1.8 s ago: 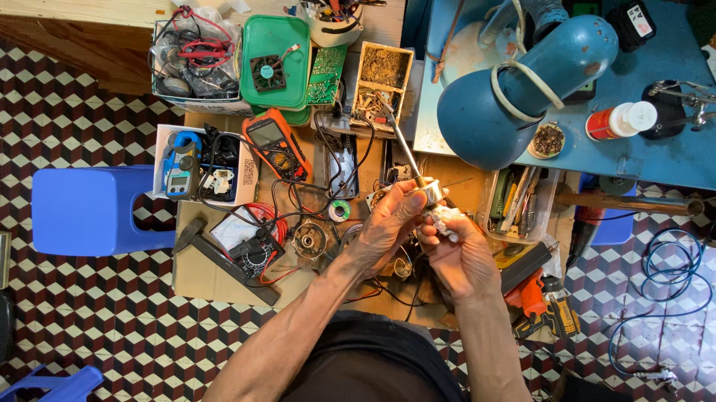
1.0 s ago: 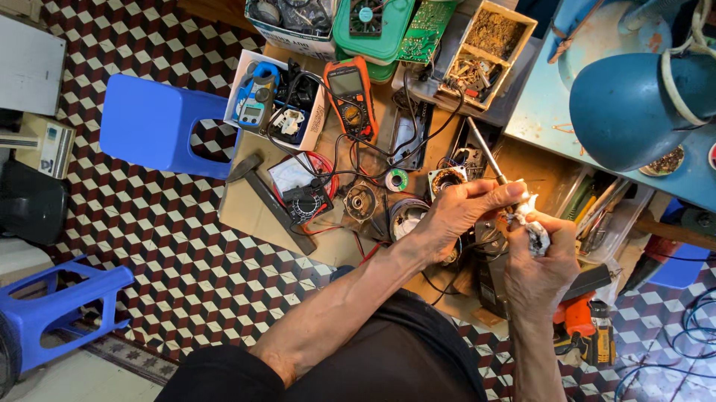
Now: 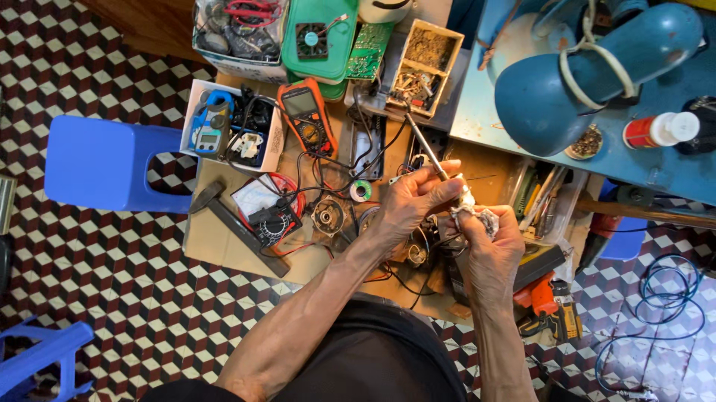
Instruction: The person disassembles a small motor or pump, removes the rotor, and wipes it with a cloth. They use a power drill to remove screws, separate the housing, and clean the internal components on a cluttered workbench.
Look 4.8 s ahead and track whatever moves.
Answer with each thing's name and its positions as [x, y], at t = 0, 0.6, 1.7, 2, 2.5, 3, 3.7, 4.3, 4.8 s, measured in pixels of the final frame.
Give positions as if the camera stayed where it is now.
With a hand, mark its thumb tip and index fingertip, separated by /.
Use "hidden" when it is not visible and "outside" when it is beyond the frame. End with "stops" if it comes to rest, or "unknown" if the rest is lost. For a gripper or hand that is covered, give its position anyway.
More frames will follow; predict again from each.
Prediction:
metal motor rotor with long shaft: [455, 193] [441, 164] [464, 166] [464, 169] [462, 168] [454, 155] [454, 160] [457, 169] [447, 196]
crumpled stained white cloth: [479, 219] [479, 203] [495, 210] [493, 212] [497, 207] [496, 209] [506, 191] [484, 221] [489, 222]
left hand: [452, 185]/[458, 166] [439, 155]/[448, 137] [452, 163]/[464, 144] [449, 166]/[466, 147] [450, 164]/[464, 147] [447, 153]/[454, 139] [448, 158]/[457, 141] [455, 168]/[456, 151] [456, 200]/[445, 181]
right hand: [467, 213]/[474, 214] [488, 207]/[488, 200] [472, 192]/[479, 187] [472, 193]/[478, 186] [472, 189]/[480, 180] [514, 204]/[508, 193] [519, 193]/[514, 180] [492, 202]/[477, 201] [504, 207]/[491, 208]

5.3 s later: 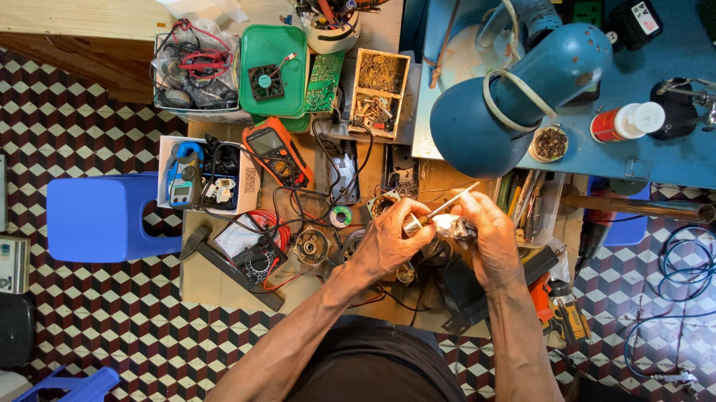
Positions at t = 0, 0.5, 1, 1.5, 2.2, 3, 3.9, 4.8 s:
metal motor rotor with long shaft: [414, 224] [417, 221] [421, 214] [424, 211] [417, 211] [412, 225] [411, 227] [404, 199]
crumpled stained white cloth: [453, 227] [464, 232] [454, 230] [448, 237] [456, 235] [444, 258] [441, 257] [479, 260]
left hand: [434, 230]/[424, 213] [434, 221]/[427, 213] [441, 219]/[435, 202] [442, 217]/[437, 200] [432, 208]/[428, 201] [424, 201]/[430, 197] [418, 201]/[424, 195] [401, 195]/[406, 187]
right hand: [468, 197]/[455, 196] [477, 208]/[465, 202] [459, 213]/[454, 207] [453, 213]/[448, 211] [470, 204]/[470, 196] [441, 229]/[445, 219] [442, 228]/[445, 222] [505, 237]/[487, 234]

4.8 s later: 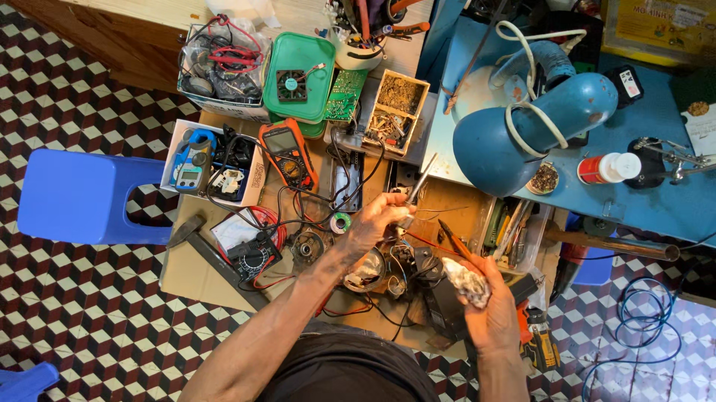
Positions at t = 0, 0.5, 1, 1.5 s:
metal motor rotor with long shaft: [403, 214] [440, 204] [446, 207] [452, 211]
crumpled stained white cloth: [467, 281] [458, 249] [464, 232] [471, 236]
left hand: [402, 210]/[406, 203] [443, 203]/[434, 185] [430, 185]/[438, 186] [431, 178]/[433, 176]
right hand: [493, 261]/[475, 257] [436, 229]/[451, 212] [433, 222]/[461, 199] [440, 226]/[462, 202]

